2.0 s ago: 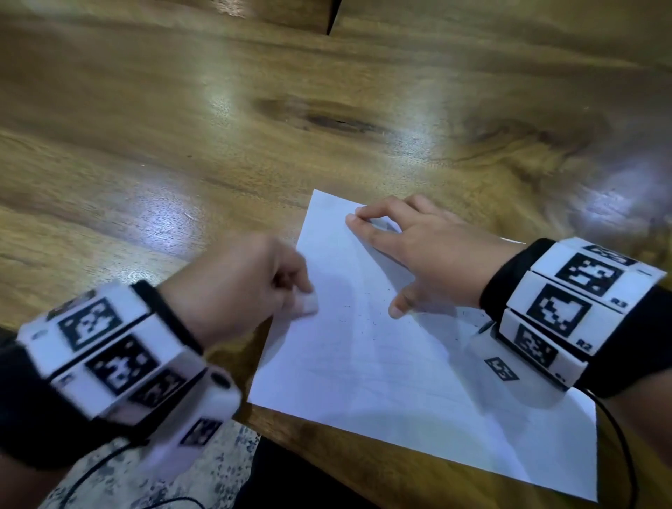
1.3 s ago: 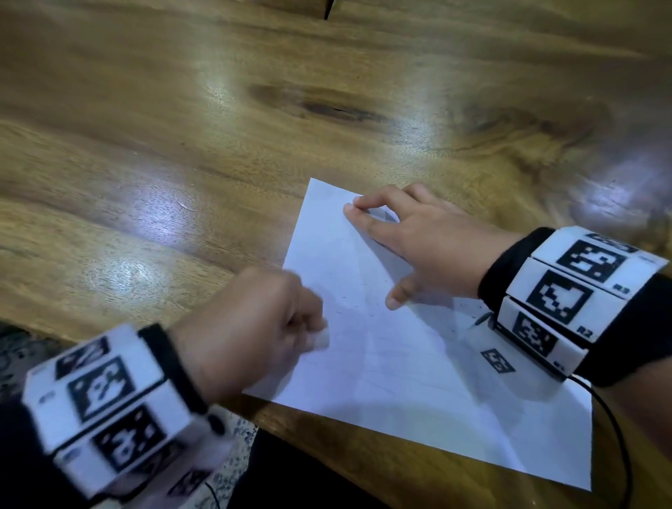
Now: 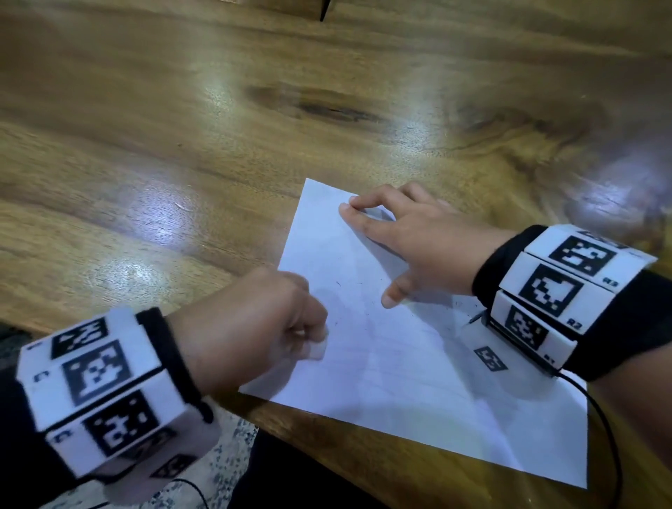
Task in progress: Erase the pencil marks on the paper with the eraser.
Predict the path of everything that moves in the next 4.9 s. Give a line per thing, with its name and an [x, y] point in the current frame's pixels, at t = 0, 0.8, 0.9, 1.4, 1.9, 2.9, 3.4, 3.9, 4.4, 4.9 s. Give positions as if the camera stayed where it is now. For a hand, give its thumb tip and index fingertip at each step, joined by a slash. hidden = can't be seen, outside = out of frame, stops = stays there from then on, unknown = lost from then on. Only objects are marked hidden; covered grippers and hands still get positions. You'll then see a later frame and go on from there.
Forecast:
small white eraser: [316, 347] [283, 358] [289, 344] [327, 304] [334, 309] [301, 356] [291, 352] [322, 339] [352, 330] [358, 289]
left hand: [323, 349]/[322, 343] [289, 360]/[291, 344] [294, 341]/[295, 328] [337, 306]/[333, 293] [349, 304]/[338, 301] [308, 360]/[302, 351] [297, 353]/[289, 343] [329, 341]/[325, 329] [367, 326]/[364, 319] [368, 284]/[364, 284]

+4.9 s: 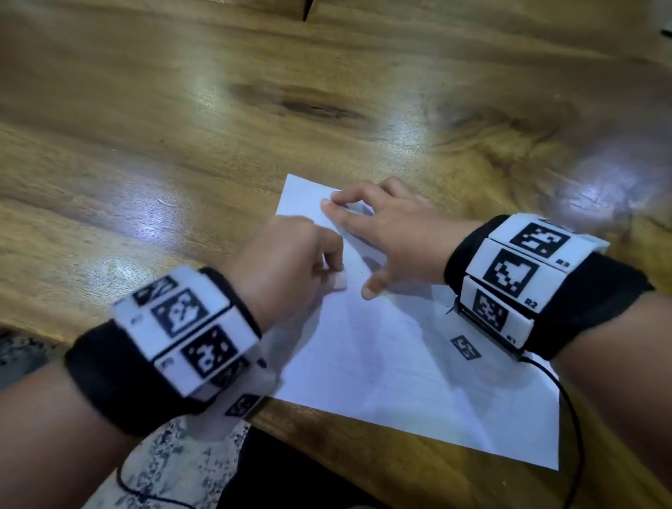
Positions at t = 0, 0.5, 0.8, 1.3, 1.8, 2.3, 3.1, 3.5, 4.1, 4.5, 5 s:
small white eraser: [338, 280] [330, 340] [361, 272] [364, 267] [363, 295] [365, 276] [369, 303] [373, 341] [392, 297] [393, 285] [378, 325]
left hand: [348, 276]/[343, 276] [335, 333]/[331, 334] [374, 266]/[370, 257] [373, 260]/[370, 254] [377, 289]/[365, 289] [372, 268]/[365, 261] [390, 301]/[375, 296] [384, 336]/[379, 332] [397, 292]/[395, 296] [404, 283]/[399, 282] [386, 319]/[370, 328]
right hand: [356, 292]/[317, 197] [401, 293]/[352, 210] [409, 295]/[363, 211] stops

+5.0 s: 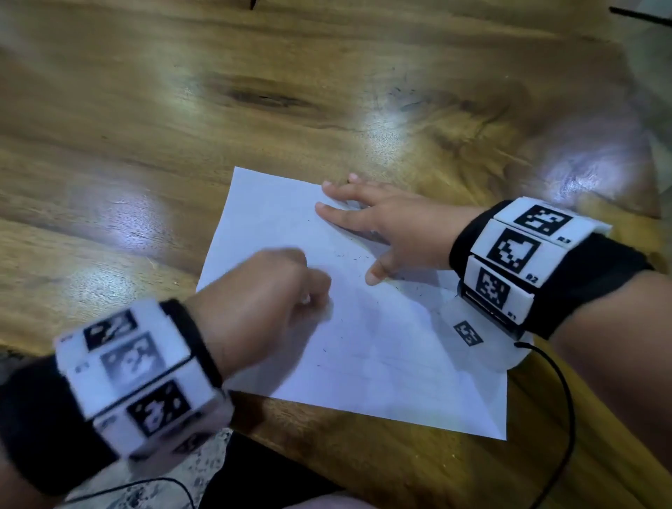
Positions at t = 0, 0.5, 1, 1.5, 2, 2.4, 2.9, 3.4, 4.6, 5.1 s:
small white eraser: [323, 310] [350, 328] [352, 358] [356, 353] [361, 321] [377, 361] [379, 348] [374, 341] [413, 330] [430, 321]
left hand: [331, 303]/[316, 313] [352, 322]/[344, 328] [344, 354]/[340, 360] [324, 366]/[324, 367] [370, 316]/[367, 303] [391, 357]/[364, 368] [380, 348]/[372, 354] [384, 349]/[376, 347] [417, 338]/[412, 341] [436, 319]/[426, 318]
right hand: [363, 277]/[311, 198] [361, 277]/[310, 199] [362, 277]/[312, 198] [359, 273]/[310, 196] [441, 314]/[388, 228] [440, 313]/[391, 226] [439, 312]/[390, 228] [439, 313]/[388, 232] stops

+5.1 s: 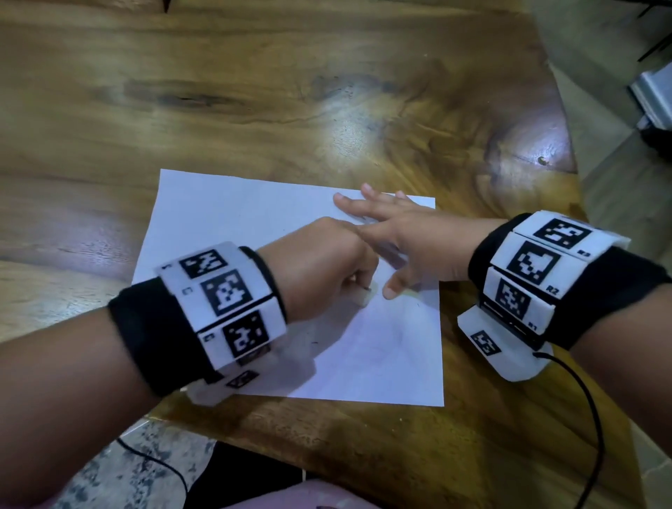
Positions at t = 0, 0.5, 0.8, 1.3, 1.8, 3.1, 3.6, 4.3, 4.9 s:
small white eraser: [363, 295] [337, 291] [293, 345] [281, 329] [288, 374] [348, 354] [344, 353] [383, 271] [371, 330]
left hand: [366, 292]/[361, 293] [350, 292]/[325, 297] [294, 355]/[285, 360] [284, 327]/[269, 336] [285, 349]/[290, 353] [349, 343]/[328, 358] [343, 334]/[352, 339] [382, 267]/[382, 266] [375, 320]/[363, 323]
right hand: [379, 292]/[322, 220] [379, 292]/[323, 213] [379, 292]/[321, 215] [381, 291]/[322, 215] [381, 291]/[323, 217] [379, 291]/[323, 216] [414, 317]/[382, 205] [411, 334]/[381, 207] [411, 333]/[384, 207]

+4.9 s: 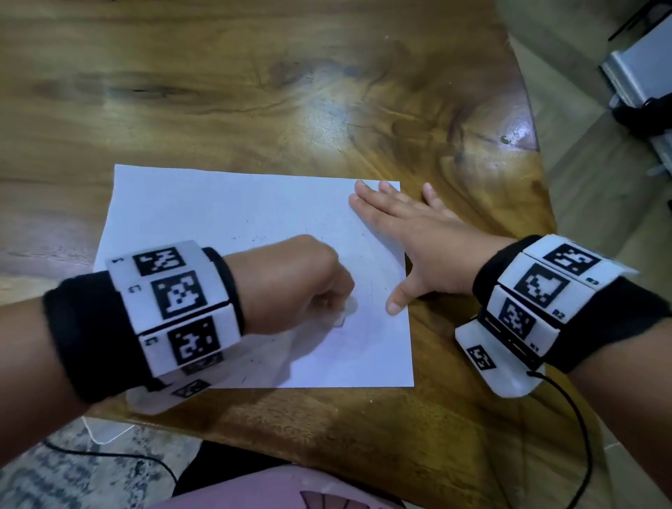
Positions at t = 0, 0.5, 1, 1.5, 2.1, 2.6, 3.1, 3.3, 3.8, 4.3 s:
small white eraser: [338, 316] [365, 319] [371, 266] [365, 311] [316, 350] [341, 308] [354, 326] [339, 353] [377, 314] [347, 347]
left hand: [342, 306]/[330, 309] [375, 305]/[367, 305] [376, 248]/[375, 250] [364, 294]/[359, 298] [315, 330]/[313, 344] [341, 308]/[336, 309] [354, 314]/[342, 324] [342, 334]/[326, 346] [395, 304]/[377, 310] [349, 333]/[337, 336]

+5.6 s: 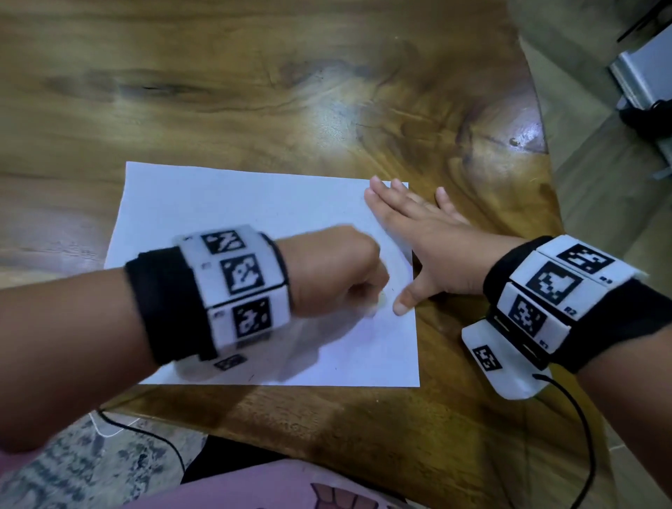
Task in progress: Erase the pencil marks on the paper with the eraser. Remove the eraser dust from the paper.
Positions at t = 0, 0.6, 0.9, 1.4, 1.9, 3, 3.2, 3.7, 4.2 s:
small white eraser: [371, 306] [302, 355] [336, 308] [358, 326] [306, 310] [258, 95] stops
white sheet of paper: [257, 273] [257, 273] [257, 273] [257, 273] [257, 273] [255, 276] [253, 277] [240, 315] [102, 436]
left hand: [379, 301]/[371, 306] [300, 331]/[296, 340] [335, 302]/[331, 306] [351, 311]/[349, 320] [300, 295]/[305, 295] [162, 266]/[158, 197] [161, 269]/[143, 193] [89, 344]/[65, 268] outside/[17, 431]
right hand: [389, 320]/[364, 189] [388, 318]/[364, 188] [389, 319]/[363, 188] [388, 318]/[363, 187] [390, 318]/[366, 182] [371, 231]/[389, 207] [378, 216]/[384, 207] [381, 225]/[370, 223] [267, 274]/[259, 255]

